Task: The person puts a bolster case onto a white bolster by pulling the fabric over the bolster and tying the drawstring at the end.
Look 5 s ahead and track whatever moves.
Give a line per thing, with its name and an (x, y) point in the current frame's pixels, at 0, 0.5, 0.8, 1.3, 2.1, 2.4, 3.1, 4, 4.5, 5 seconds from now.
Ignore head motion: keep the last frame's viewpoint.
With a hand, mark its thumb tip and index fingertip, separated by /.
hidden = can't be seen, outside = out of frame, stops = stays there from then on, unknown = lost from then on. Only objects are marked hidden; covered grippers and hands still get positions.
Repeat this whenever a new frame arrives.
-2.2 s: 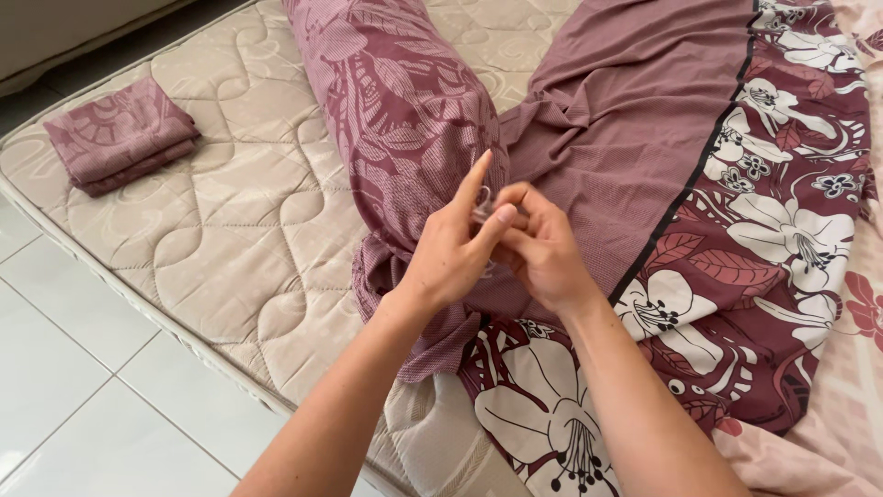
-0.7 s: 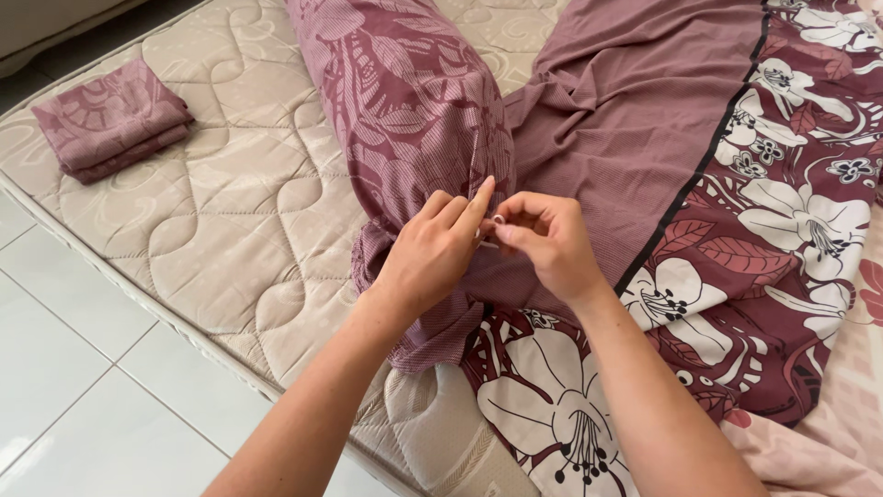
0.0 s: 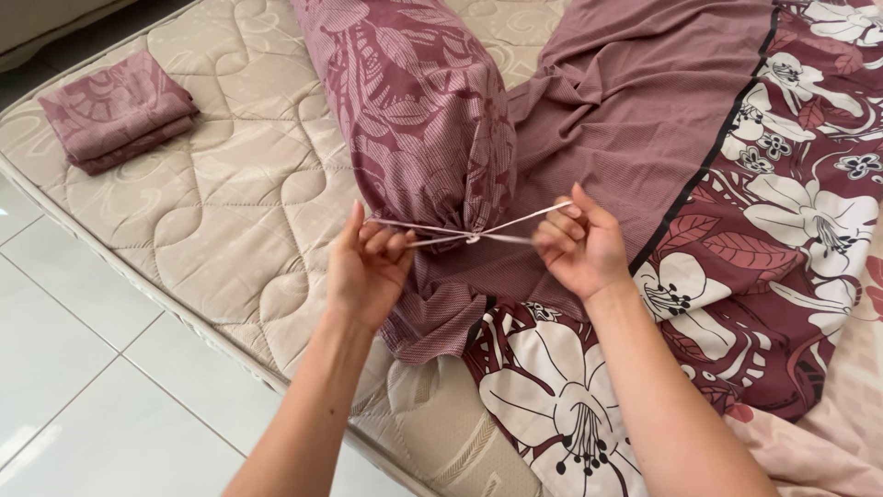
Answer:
left hand: (357, 205)/(368, 239) (341, 187)/(360, 238) (434, 227)/(397, 240) (425, 260)/(431, 249) (473, 197)/(477, 188) (474, 206)/(473, 167) (473, 221)/(482, 181) (470, 210)/(483, 169) (463, 206)/(476, 173) (457, 192)/(468, 199)
right hand: (578, 184)/(579, 219) (576, 182)/(583, 232) (543, 231)/(553, 244) (520, 251)/(519, 246) (510, 216)/(497, 224) (482, 210)/(469, 211) (466, 228)/(492, 225) (470, 214)/(475, 209) (468, 212)/(471, 216) (460, 215)/(464, 206)

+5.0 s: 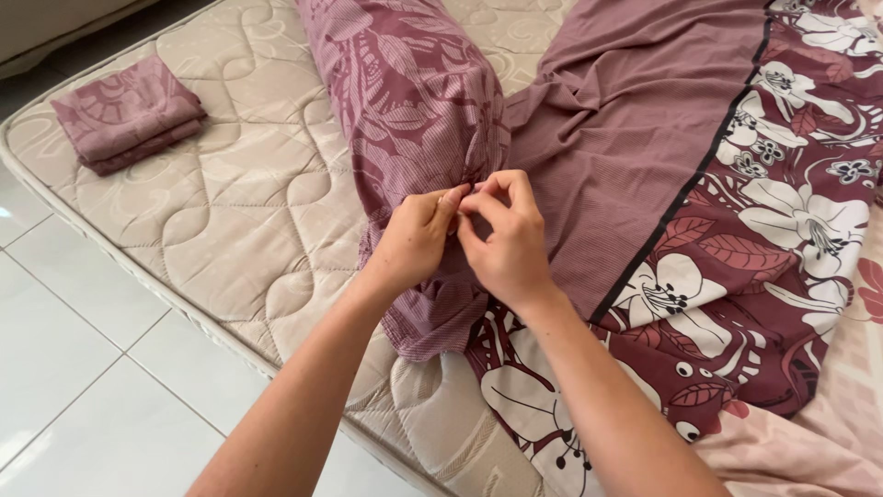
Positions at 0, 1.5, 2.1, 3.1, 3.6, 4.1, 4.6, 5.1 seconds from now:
left hand: (459, 190)/(470, 199) (440, 210)/(439, 180) (444, 220)/(447, 190) (432, 232)/(430, 216) (402, 236)/(400, 231) (431, 224)/(440, 228) stops
right hand: (462, 214)/(466, 205) (442, 213)/(450, 204) (451, 218)/(456, 209) (482, 205)/(485, 209) (481, 217)/(479, 214) (461, 230)/(470, 214) (456, 212)/(457, 207) (456, 207)/(464, 184)

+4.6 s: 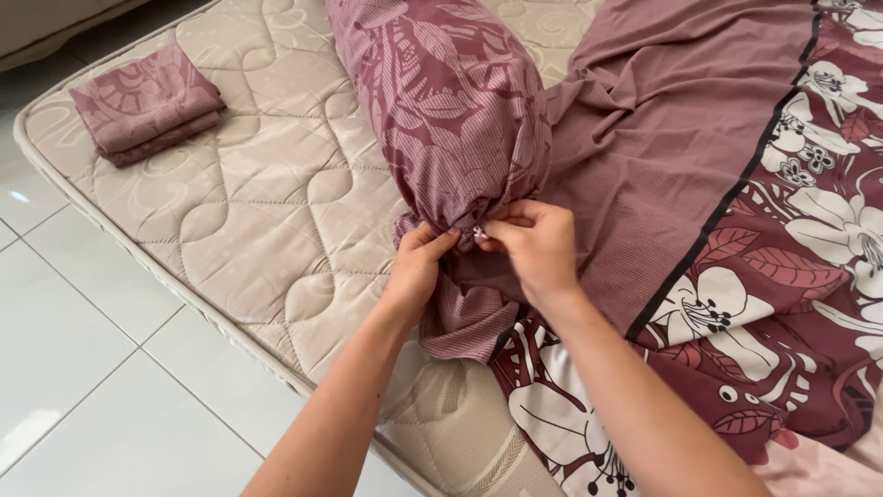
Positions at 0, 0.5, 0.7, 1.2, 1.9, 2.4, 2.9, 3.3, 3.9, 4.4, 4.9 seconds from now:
bolster in pink floral drawstring case: (439, 83) (442, 82) (434, 78) (434, 70) (433, 71) (432, 61) (410, 60) (421, 75) (427, 119) outside outside
left hand: (455, 231)/(466, 233) (454, 233)/(467, 234) (460, 229)/(471, 231) (458, 230)/(473, 233) (462, 231)/(475, 236) (460, 232)/(473, 241) (395, 175)/(405, 185) (404, 99)/(394, 122) (366, 97)/(402, 123) outside outside
right hand: (485, 221)/(486, 216) (487, 217)/(499, 195) (497, 209)/(496, 172) (506, 221)/(517, 215) (508, 234)/(508, 211) (506, 235)/(495, 217) (484, 192)/(486, 163) (472, 103)/(481, 117) (476, 91)/(472, 101) outside outside

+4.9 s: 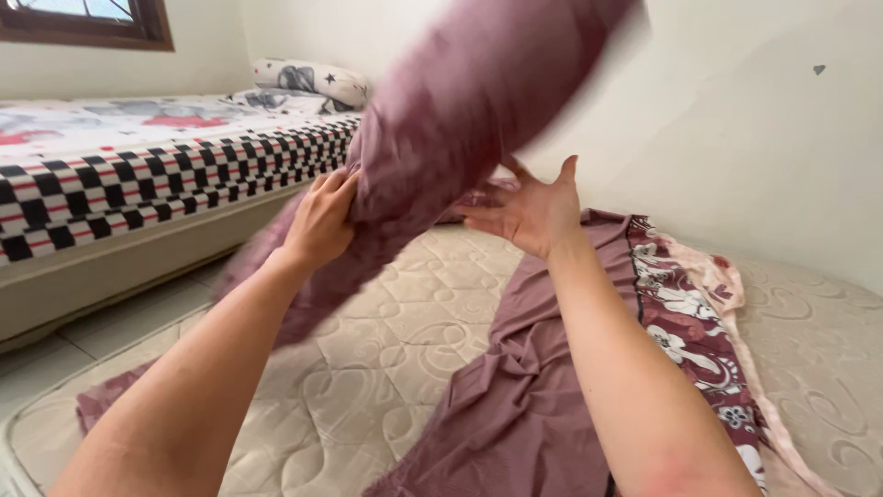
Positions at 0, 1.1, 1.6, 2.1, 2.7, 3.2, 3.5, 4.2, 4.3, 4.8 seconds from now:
bolster in pink floral drawstring case: (421, 159) (397, 322) (382, 349) (377, 348) (381, 356) (379, 348) (375, 351) stops
left hand: (346, 218)/(366, 165) (366, 280)/(338, 260) (383, 449)/(353, 392) (355, 475)/(368, 421) outside/(387, 480) (441, 480)/outside (437, 485)/outside (413, 472)/(440, 485) (424, 465)/(452, 475) (433, 486)/outside
right hand: (560, 156)/(488, 166) (482, 440)/(481, 418) (442, 476)/(442, 465) (454, 491)/(455, 470) (449, 483)/(457, 477) outside (463, 491)/outside (441, 469)/outside (438, 486)/outside (456, 465)/outside

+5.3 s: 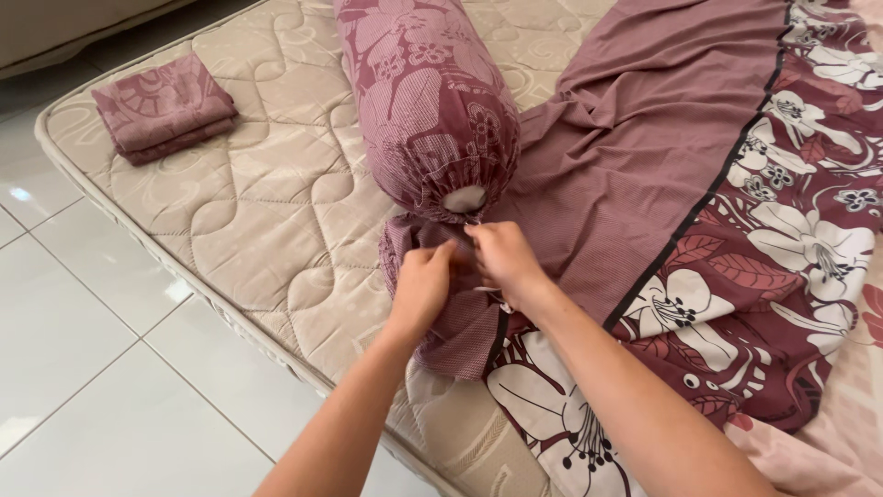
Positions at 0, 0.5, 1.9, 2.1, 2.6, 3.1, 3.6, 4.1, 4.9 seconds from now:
left hand: (452, 238)/(474, 257) (459, 199)/(475, 213) (338, 212)/(352, 212) (339, 205)/(351, 208) (459, 182)/(452, 167) (475, 181)/(490, 148) (467, 181)/(479, 171) (464, 212)/(471, 172) (340, 188)/(350, 218)
right hand: (474, 223)/(484, 247) (472, 236)/(483, 271) (589, 187)/(582, 196) (585, 177)/(577, 190) (518, 191)/(506, 184) (479, 194)/(486, 188) (473, 212)/(476, 211) (476, 202)/(472, 202) (533, 182)/(546, 207)

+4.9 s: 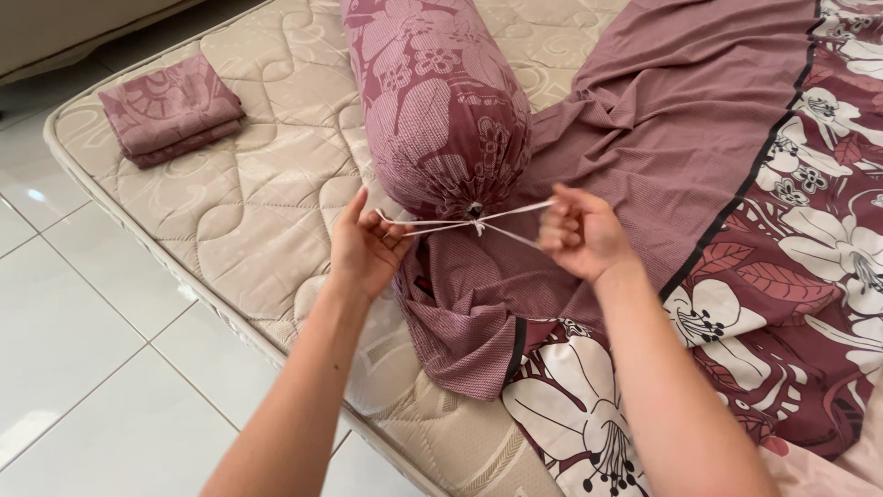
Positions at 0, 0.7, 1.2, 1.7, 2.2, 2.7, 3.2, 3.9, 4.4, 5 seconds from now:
left hand: (358, 192)/(368, 224) (392, 180)/(380, 226) (428, 235)/(432, 229) (454, 233)/(457, 238) (461, 194)/(472, 200) (484, 191)/(488, 188) (498, 209)/(482, 175) (480, 208)/(483, 168) (484, 208)/(486, 167) (482, 204)/(487, 159)
right hand: (557, 187)/(570, 213) (561, 191)/(573, 226) (520, 240)/(514, 223) (518, 238)/(518, 236) (524, 216)/(515, 216) (501, 200)/(491, 203) (491, 215)/(477, 209) (487, 214)/(500, 215) (483, 206)/(473, 200) (485, 204)/(490, 198)

